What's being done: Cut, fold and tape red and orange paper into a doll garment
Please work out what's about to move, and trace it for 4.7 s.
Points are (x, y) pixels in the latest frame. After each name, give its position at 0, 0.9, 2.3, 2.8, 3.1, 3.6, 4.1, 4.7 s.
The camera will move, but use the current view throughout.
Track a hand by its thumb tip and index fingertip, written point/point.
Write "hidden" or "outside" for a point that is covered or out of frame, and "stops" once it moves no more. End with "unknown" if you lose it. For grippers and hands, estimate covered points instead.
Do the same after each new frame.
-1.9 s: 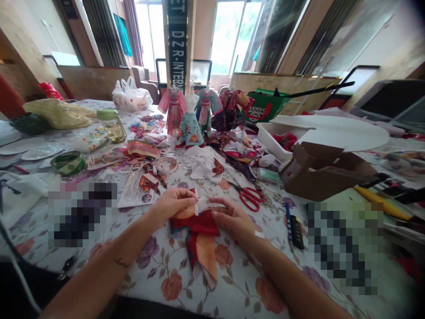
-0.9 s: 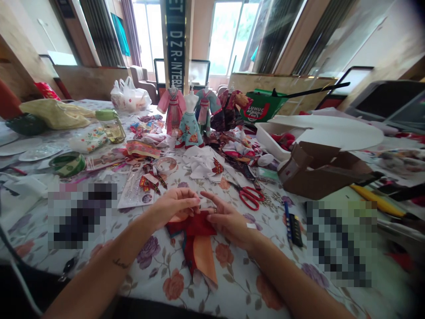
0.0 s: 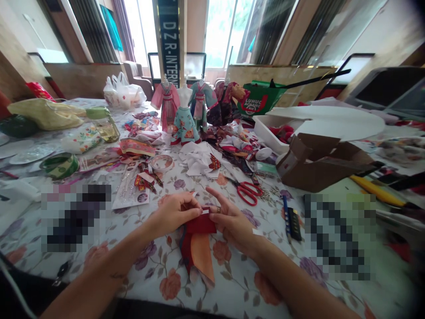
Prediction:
left hand: (202, 210)/(201, 214) (202, 207)/(200, 212) (202, 207)/(201, 212) (200, 200)/(200, 213) (198, 200)/(197, 215) (197, 209)/(195, 214) stops
right hand: (210, 217)/(206, 187) (208, 216)/(207, 186) (207, 208)/(207, 186) (207, 208)/(207, 184) (205, 208)/(207, 184) (210, 203)/(212, 182) stops

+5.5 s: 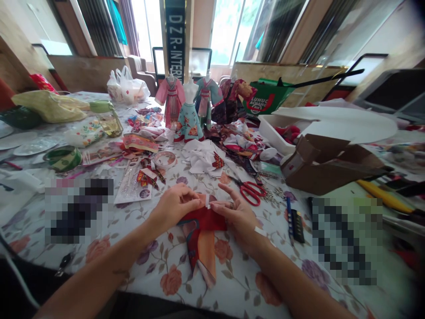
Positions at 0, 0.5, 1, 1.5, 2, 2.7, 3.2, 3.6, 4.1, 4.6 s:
red and orange paper doll garment: (202, 233) (204, 230) (206, 232) (208, 239) (208, 239) (208, 240) (211, 233) (214, 205) (210, 231) (204, 217)
left hand: (200, 200)/(198, 201) (198, 195)/(190, 186) (201, 199)/(194, 193) (206, 211)/(205, 187) (206, 218)/(210, 197) (209, 216)/(211, 195) (202, 197)/(212, 204) (196, 190)/(198, 174) (194, 186)/(207, 184) (194, 191)/(194, 168)
right hand: (213, 203)/(219, 184) (217, 202)/(221, 182) (218, 201)/(221, 183) (219, 206)/(215, 183) (216, 207)/(214, 184) (213, 211)/(216, 184) (229, 194)/(226, 180) (234, 187)/(233, 169) (215, 221)/(206, 186) (210, 217)/(212, 181)

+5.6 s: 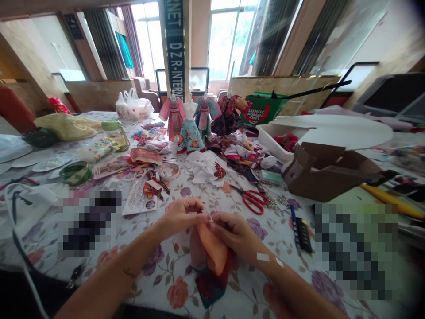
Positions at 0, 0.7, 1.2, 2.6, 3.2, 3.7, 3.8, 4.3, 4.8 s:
red and orange paper doll garment: (212, 255) (217, 229) (218, 241) (220, 245) (219, 243) stops
left hand: (212, 218)/(207, 216) (192, 189)/(188, 192) (212, 217)/(211, 214) (212, 219)/(213, 219) stops
right hand: (209, 224)/(209, 233) (226, 217)/(223, 200) (211, 217)/(207, 212) (214, 216)/(213, 221) (214, 218)/(211, 220) (213, 217)/(212, 222) stops

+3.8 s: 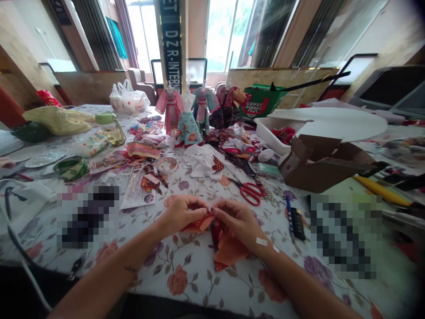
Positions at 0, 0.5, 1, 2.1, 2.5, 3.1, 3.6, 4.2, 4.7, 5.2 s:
red and orange paper doll garment: (218, 234) (218, 232) (217, 232) (216, 232) (213, 232) (215, 232) (218, 222) (214, 220) stops
white tape backing strip: hidden hidden hidden hidden hidden hidden (224, 206) (262, 175) (343, 144) hidden
left hand: (209, 210)/(210, 212) (208, 211)/(211, 209) (209, 210)/(210, 211) (209, 209)/(209, 211) (209, 210)/(211, 211) (207, 205)/(208, 206) (197, 189)/(197, 191) (183, 184)/(186, 185) (198, 205)/(192, 186) (198, 197)/(196, 191)
right hand: (212, 209)/(211, 213) (214, 205)/(212, 211) (213, 206)/(212, 211) (215, 209)/(210, 209) (213, 210)/(207, 213) (221, 201)/(218, 207) (231, 190)/(230, 194) (273, 176)/(272, 177) (358, 153)/(360, 148) (327, 147)/(333, 148)

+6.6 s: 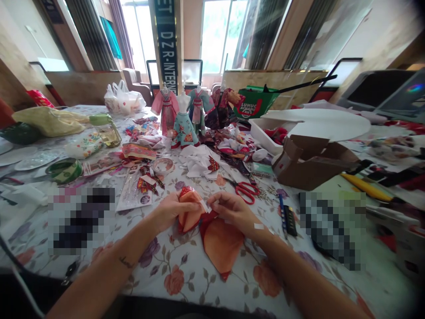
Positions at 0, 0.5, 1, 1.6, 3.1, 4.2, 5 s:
right hand: (212, 205)/(208, 204) (208, 206)/(208, 211) (208, 209)/(210, 215) (210, 209)/(212, 217) (208, 205)/(209, 210) (212, 206)/(205, 208) (251, 176)/(246, 177)

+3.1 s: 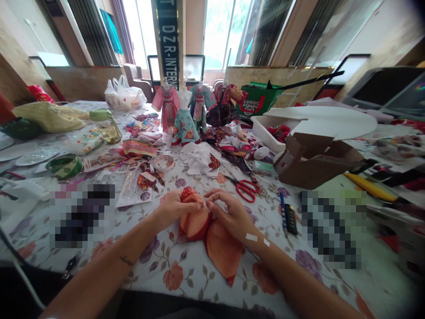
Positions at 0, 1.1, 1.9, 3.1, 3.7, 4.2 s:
red and orange paper doll garment: (211, 233) (210, 231) (207, 221) (207, 220) (215, 191) (212, 228)
left hand: (204, 206)/(203, 205) (204, 205)/(206, 204) (194, 194)/(195, 192) (192, 196)/(192, 190) (194, 184)/(192, 175) (183, 210)/(191, 196)
right hand: (208, 202)/(208, 207) (212, 204)/(205, 206) (253, 174)/(247, 174) (210, 212)/(209, 200) (236, 180)/(235, 167) (239, 247)/(215, 226)

